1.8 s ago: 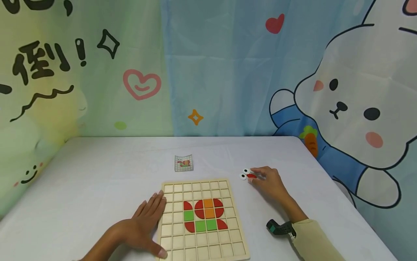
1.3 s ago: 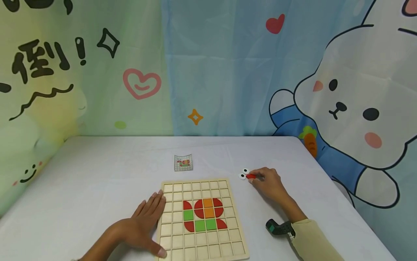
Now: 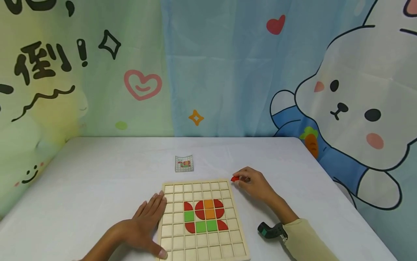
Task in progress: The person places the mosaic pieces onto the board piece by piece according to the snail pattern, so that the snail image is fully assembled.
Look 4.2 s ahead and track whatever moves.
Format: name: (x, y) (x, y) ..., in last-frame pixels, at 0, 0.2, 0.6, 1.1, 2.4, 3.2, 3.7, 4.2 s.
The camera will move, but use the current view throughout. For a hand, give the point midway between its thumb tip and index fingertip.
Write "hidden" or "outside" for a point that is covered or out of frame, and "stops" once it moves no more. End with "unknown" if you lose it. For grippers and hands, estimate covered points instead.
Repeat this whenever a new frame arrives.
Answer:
red quarter-circle mosaic tile: (235, 178) (232, 178) (222, 180) (213, 183) (179, 205) stops
right hand: (239, 177) (235, 177) (225, 179) (217, 182) (183, 203) (183, 201) (199, 187) (217, 180)

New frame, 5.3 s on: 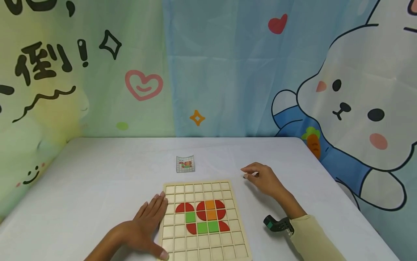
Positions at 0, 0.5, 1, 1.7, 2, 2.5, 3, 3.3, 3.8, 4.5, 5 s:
round white eye tile with black pupil: (248, 172) (248, 172) (248, 173) (246, 175) (247, 175) (246, 174) (240, 176) (235, 176) (222, 179) (204, 187) (192, 194)
right hand: (248, 171) (252, 169) (251, 170) (248, 174) (249, 174) (249, 173) (243, 174) (238, 175) (225, 178) (207, 186) (195, 193)

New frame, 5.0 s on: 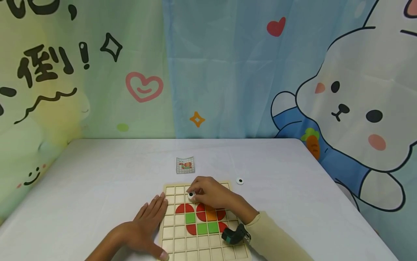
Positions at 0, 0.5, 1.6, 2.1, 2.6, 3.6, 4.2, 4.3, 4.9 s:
round white eye tile with black pupil: (240, 181) (240, 181) (240, 181) hidden hidden (241, 181) (239, 177) (239, 177) (230, 176)
right hand: (194, 194) (192, 197) (208, 185) (222, 180) (236, 179) (242, 179) (242, 175) (242, 175) (231, 174)

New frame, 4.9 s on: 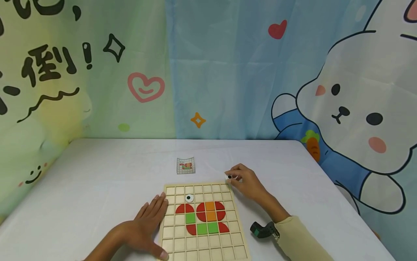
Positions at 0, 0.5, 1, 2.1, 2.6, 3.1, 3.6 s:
round white eye tile with black pupil: (230, 177) (221, 177) (211, 177) (186, 191) (180, 198) stops
right hand: (231, 175) (222, 175) (213, 176) (189, 190) (183, 196) stops

